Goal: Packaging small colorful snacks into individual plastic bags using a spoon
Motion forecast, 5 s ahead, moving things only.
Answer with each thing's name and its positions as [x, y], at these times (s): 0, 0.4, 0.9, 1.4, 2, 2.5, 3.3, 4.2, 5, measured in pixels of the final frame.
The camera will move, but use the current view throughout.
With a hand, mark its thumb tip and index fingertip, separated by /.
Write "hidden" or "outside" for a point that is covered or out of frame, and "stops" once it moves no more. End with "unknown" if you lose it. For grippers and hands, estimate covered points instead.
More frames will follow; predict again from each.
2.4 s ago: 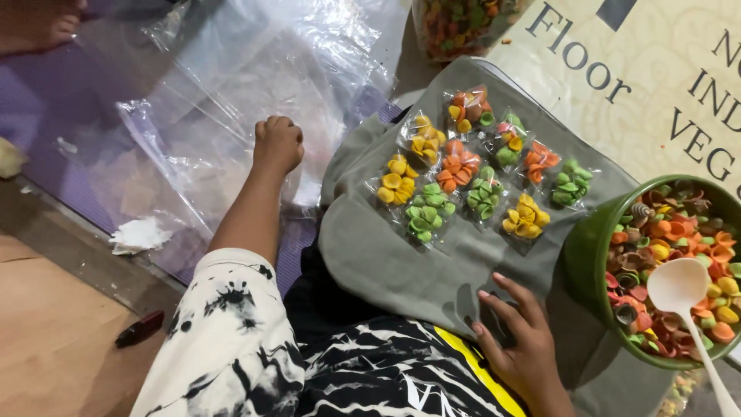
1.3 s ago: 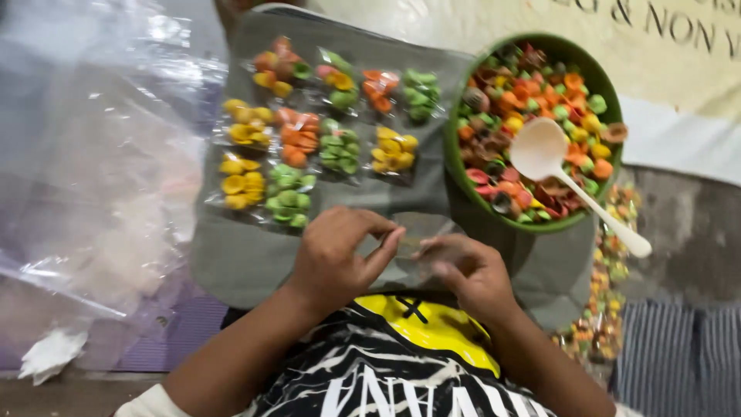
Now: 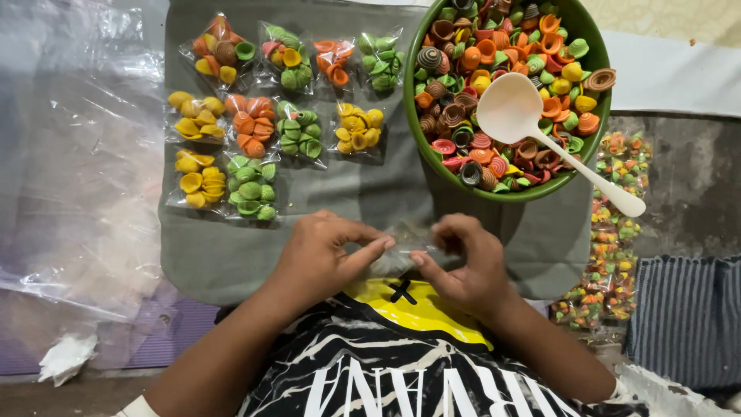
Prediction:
white plastic spoon: [546, 139] [546, 139] [546, 139] [546, 139] [546, 139] [546, 139] [546, 139] [557, 142] [631, 141]
small clear plastic bag: [409, 241] [407, 243] [390, 244] [390, 230] [399, 240] [399, 240] [407, 231] [412, 210] [411, 212]
left hand: [384, 242]/[386, 241] [395, 249]/[399, 230] [383, 246]/[370, 224] [347, 228]/[351, 221] [391, 245]/[400, 205] [388, 252]/[401, 212] [397, 232]/[402, 208] [404, 234]/[398, 201] [405, 238]/[393, 211]
right hand: [416, 254]/[437, 230] [413, 247]/[414, 233] [415, 260]/[407, 255] [429, 244]/[423, 241] [421, 254]/[405, 229] [406, 277]/[389, 245] [413, 286]/[395, 228] [664, 169]/[657, 148] [697, 180]/[672, 160]

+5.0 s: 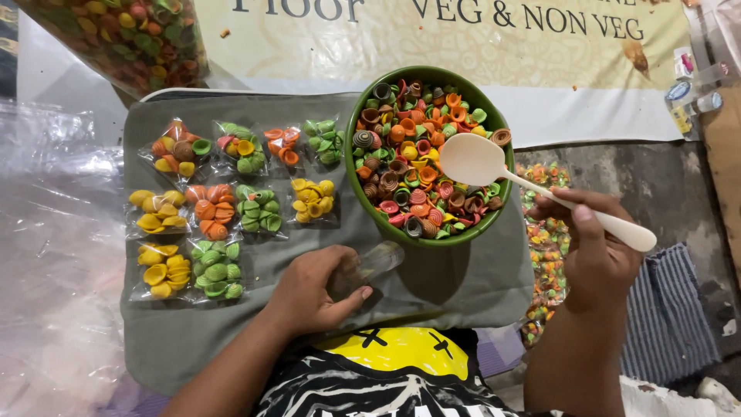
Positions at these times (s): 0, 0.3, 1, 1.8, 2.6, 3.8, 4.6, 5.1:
white plastic spoon: [527, 184] [527, 203] [512, 235] [512, 227] [488, 242] [489, 227] [485, 238] [515, 242]
left hand: [368, 291]/[354, 267] [367, 292]/[355, 268] [370, 296]/[358, 267] [368, 294]/[357, 267] [368, 281]/[352, 248] [376, 279]/[353, 245] [375, 277]/[353, 247] [377, 291]/[363, 261]
right hand: [579, 207]/[560, 195] [585, 229]/[565, 215] [557, 259]/[540, 246] [570, 253]/[554, 241] [533, 276]/[518, 261] [541, 244]/[524, 239] [538, 259]/[521, 249] [565, 271]/[549, 256]

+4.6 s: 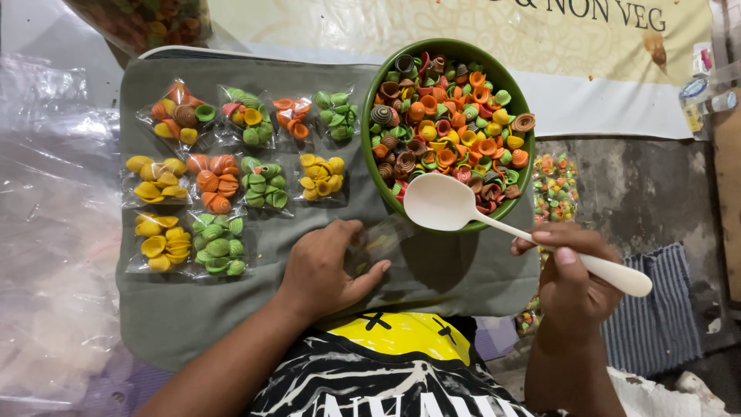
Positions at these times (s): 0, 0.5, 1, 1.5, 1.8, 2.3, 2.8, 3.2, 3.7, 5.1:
white plastic spoon: [506, 228] [539, 234] [546, 238] [539, 229] [516, 230] [512, 213] [511, 220] [497, 241] [504, 203] [494, 190]
left hand: [384, 262]/[363, 229] [385, 276]/[372, 245] [386, 276]/[373, 245] [387, 271]/[368, 239] [387, 270]/[369, 240] [385, 267]/[365, 235] [392, 271]/[371, 239] [393, 275]/[373, 241] [387, 274]/[371, 248] [372, 260]/[354, 233]
right hand: [559, 253]/[541, 242] [586, 266]/[571, 250] [595, 273]/[583, 258] [594, 258]/[576, 242] [565, 256]/[546, 244] [568, 227]/[549, 220] [563, 239]/[546, 231] [545, 270]/[528, 256] [544, 245]/[533, 227] [547, 203]/[530, 199]

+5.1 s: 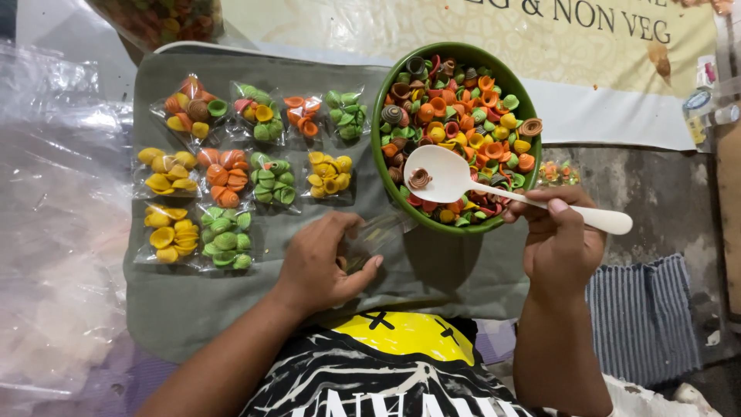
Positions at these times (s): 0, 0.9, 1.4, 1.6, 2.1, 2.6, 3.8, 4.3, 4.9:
white plastic spoon: [500, 192] [520, 215] [481, 158] [483, 165] [475, 171] [481, 180] [493, 175] [489, 195] [490, 220]
small clear plastic bag: [375, 237] [375, 239] [371, 241] [377, 246] [383, 274] [374, 252] [362, 239] [362, 243] [364, 256]
left hand: [377, 258]/[360, 231] [377, 263]/[362, 234] [374, 261]/[369, 233] [378, 274]/[377, 240] [381, 308]/[392, 272] [374, 276]/[383, 244] [371, 257]/[362, 254] [374, 265]/[365, 247] [376, 283]/[375, 250]
right hand: [552, 207]/[535, 202] [575, 256]/[558, 240] [522, 189]/[505, 173] [529, 193]/[511, 180] [516, 197]/[493, 187] [527, 191]/[503, 184] [552, 184]/[532, 179] [548, 201]/[530, 195] [549, 220]/[527, 217]

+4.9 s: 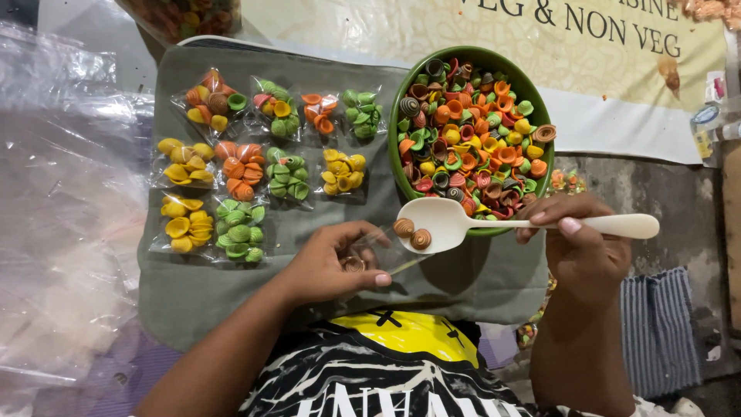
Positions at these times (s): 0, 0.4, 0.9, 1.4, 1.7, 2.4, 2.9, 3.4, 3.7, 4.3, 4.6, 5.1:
white plastic spoon: [504, 224] [491, 260] [510, 186] [479, 205] [491, 195] [495, 188] [499, 190] [472, 228] [468, 253] [513, 249] [568, 186] [576, 175]
left hand: [388, 282]/[387, 250] [389, 294]/[394, 262] [384, 268]/[396, 245] [389, 269]/[393, 249] [387, 274]/[391, 255] [388, 272]/[391, 254] [389, 274]/[388, 253] [388, 278]/[385, 251] [387, 282]/[392, 248] [387, 279]/[398, 238] [386, 280]/[399, 250] [371, 239]/[399, 220]
right hand: [563, 226]/[542, 222] [538, 283]/[513, 269] [557, 212]/[541, 202] [510, 241]/[490, 230] [541, 217]/[516, 212] [550, 200]/[529, 196] [555, 204]/[538, 197] [529, 244]/[505, 234] [524, 277]/[494, 266] [564, 283]/[547, 271] [609, 225]/[595, 208] [614, 212]/[599, 196]

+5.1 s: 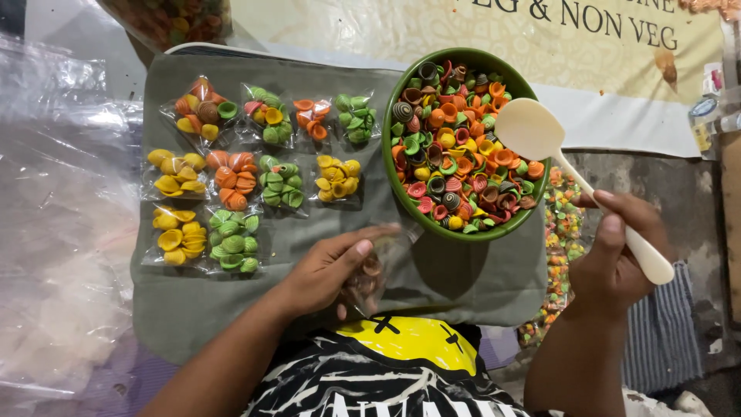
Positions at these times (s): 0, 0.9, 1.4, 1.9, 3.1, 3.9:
white plastic spoon: [575, 177] [615, 221] [597, 220] [590, 218] [585, 205] [593, 208]
left hand: [368, 246]/[397, 225] [386, 288]/[393, 261] [390, 281]/[397, 255] [390, 288]/[395, 255] stops
right hand: [615, 215]/[600, 198] [674, 247]/[652, 240] [648, 245]/[628, 235] [638, 242]/[618, 233] [637, 217]/[619, 213] [655, 219]/[635, 216]

